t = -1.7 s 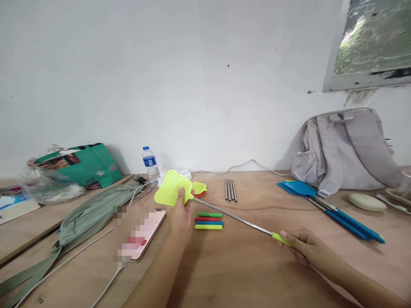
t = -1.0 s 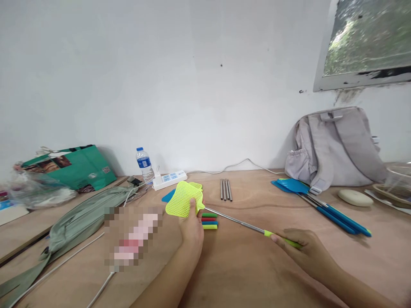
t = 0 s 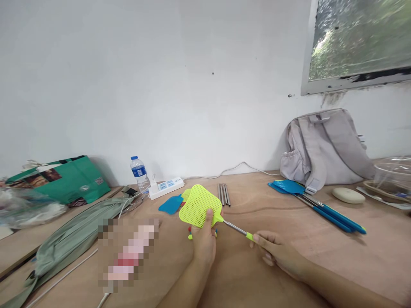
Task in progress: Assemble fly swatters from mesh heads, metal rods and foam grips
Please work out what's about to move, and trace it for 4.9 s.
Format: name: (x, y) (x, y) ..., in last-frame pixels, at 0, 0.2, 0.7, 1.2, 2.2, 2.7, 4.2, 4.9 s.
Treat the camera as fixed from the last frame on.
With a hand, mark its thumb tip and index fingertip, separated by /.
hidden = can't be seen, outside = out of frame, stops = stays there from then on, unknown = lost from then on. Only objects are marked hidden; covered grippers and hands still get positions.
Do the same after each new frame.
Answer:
assembled yellow-green fly swatter: (234, 227) (239, 219) (309, 197) (306, 198) stops
telescopic metal rod: (228, 194) (228, 194) (228, 194) (228, 194) (248, 203) (276, 218) (252, 239) (257, 245)
yellow-green foam grip: (192, 237) (192, 237) (192, 237) (192, 237) (192, 237) (209, 241) (218, 245) (227, 251)
left hand: (213, 210)/(206, 202) (210, 212)/(201, 202) (203, 213)/(200, 205) (201, 228)/(206, 229) (208, 240)/(211, 243) (212, 246)/(217, 242) (218, 248)/(222, 246) (237, 253)/(226, 252)
right hand: (253, 237)/(252, 248) (267, 236)/(259, 229) (325, 203)/(326, 209) (265, 229)/(256, 227) (253, 205)/(251, 203) (255, 220)/(258, 219) (240, 232)/(239, 240) (256, 233)/(257, 242)

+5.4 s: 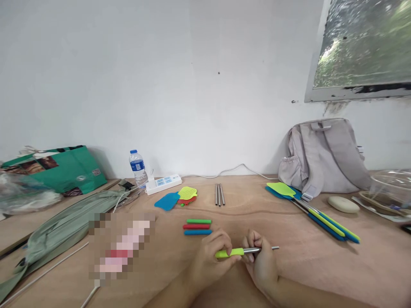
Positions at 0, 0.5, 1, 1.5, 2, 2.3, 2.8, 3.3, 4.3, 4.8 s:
telescopic metal rod: (256, 250) (266, 227) (257, 217) (258, 218) (258, 218) (264, 219) (272, 214) (251, 223) (247, 235) (249, 234)
yellow-green foam grip: (229, 252) (243, 239) (253, 236) (253, 236) (253, 235) (252, 233) (289, 249) (271, 237) (271, 239) (271, 241)
yellow-green mesh swatter head: (187, 192) (187, 192) (187, 192) (194, 199) (182, 198) (171, 198) (205, 207) (207, 214) (213, 222) (214, 223)
left hand: (238, 256)/(228, 257) (190, 215)/(190, 205) (181, 207)/(188, 194) (186, 204)/(193, 201) unknown
right hand: (251, 237)/(255, 251) (244, 231)/(249, 236) (245, 224)/(251, 229) (245, 223)/(250, 228) (244, 223)/(250, 228) (247, 215)/(252, 227) (268, 220)/(269, 228) (264, 238)/(258, 235) (263, 239)/(253, 232) (262, 239)/(253, 238)

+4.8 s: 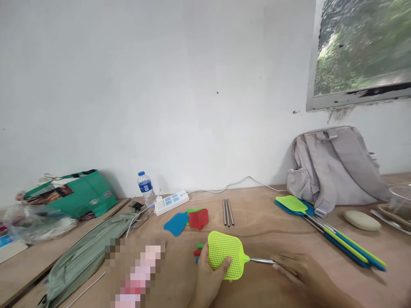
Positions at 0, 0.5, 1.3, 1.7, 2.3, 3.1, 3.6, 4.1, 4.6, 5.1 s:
telescopic metal rod: (262, 261) (260, 262) (262, 257) (255, 246) (232, 259) (236, 258) (237, 252) (239, 252) (240, 249) (238, 244)
yellow-green foam grip: (287, 269) (284, 271) (286, 261) (280, 258) (259, 268) (264, 267) (264, 255) (273, 258) (281, 255) (286, 248)
yellow-green mesh swatter head: (226, 255) (225, 255) (225, 248) (219, 233) (194, 251) (195, 246) (190, 246) (185, 243) (178, 241) (165, 240)
left hand: (231, 257)/(218, 244) (230, 259)/(219, 241) (225, 253)/(220, 238) (223, 271)/(229, 248) (216, 242)/(221, 249) (219, 244)/(226, 248) (213, 240)/(221, 243) (208, 235)/(215, 241) (199, 231)/(203, 244) (185, 228)/(187, 240)
right hand: (277, 267)/(267, 265) (275, 272)/(268, 272) (281, 265)/(272, 255) (273, 262)/(266, 252) (253, 270)/(245, 261) (259, 265)/(261, 278) (263, 263)/(258, 253) (271, 257)/(276, 271) (282, 255)/(287, 269) (290, 254)/(294, 262)

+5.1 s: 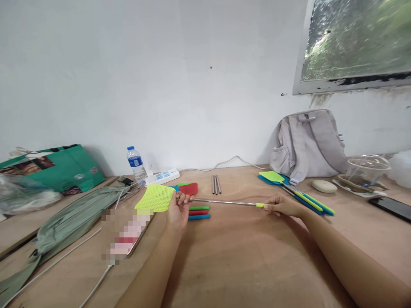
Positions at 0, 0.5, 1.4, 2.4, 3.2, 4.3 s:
telescopic metal rod: (222, 202) (219, 203) (213, 202) (247, 217) (255, 219) (211, 211)
yellow-green foam grip: (262, 205) (266, 207) (267, 205) (330, 235) (337, 234) (284, 226)
yellow-green mesh swatter head: (155, 199) (144, 201) (132, 201) (170, 200) (174, 205) (127, 193)
left hand: (175, 191)/(176, 198) (168, 192)/(165, 203) (156, 192)/(152, 203) (185, 193)/(197, 196) (194, 200)/(208, 200) (161, 192)/(164, 206)
right hand: (264, 208)/(267, 215) (269, 208)/(276, 217) (271, 206)/(276, 214) (234, 217)/(235, 219) (238, 218)/(242, 226) (234, 219)/(234, 223)

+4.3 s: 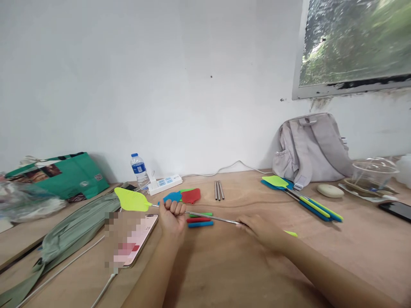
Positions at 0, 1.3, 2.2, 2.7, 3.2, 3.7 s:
telescopic metal rod: (215, 218) (218, 216) (220, 214) (213, 213) (210, 213) (202, 206)
yellow-green foam grip: (291, 234) hidden hidden hidden hidden (285, 201)
yellow-green mesh swatter head: (132, 200) (119, 200) (119, 198) (112, 197) (107, 200) (96, 214)
left hand: (164, 198)/(167, 213) (151, 195)/(155, 210) (151, 193)/(154, 207) (143, 193)/(146, 207) (138, 195)/(142, 209) (127, 205)/(132, 215)
right hand: (238, 226)/(238, 230) (255, 222)/(264, 230) (263, 221)/(271, 230) (270, 222)/(279, 232) (274, 222)/(282, 230) (282, 201)/(287, 206)

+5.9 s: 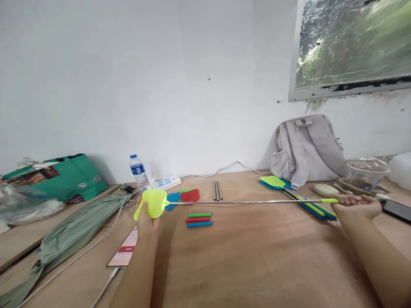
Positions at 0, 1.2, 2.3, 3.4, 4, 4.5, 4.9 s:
telescopic metal rod: (244, 203) (233, 206) (229, 211) (288, 192) (281, 196) stops
yellow-green foam grip: (334, 201) (281, 207) hidden (304, 203) (303, 210) stops
yellow-green mesh swatter head: (153, 204) (179, 206) (199, 205) (271, 181) (260, 184) stops
left hand: (147, 202)/(141, 197) (174, 204)/(167, 198) (192, 201)/(185, 194) (184, 205)/(178, 201) (183, 205)/(179, 204) (189, 208)/(191, 206) (197, 216)/(202, 211)
right hand: (366, 191)/(364, 202) (297, 199)/(302, 210) unknown

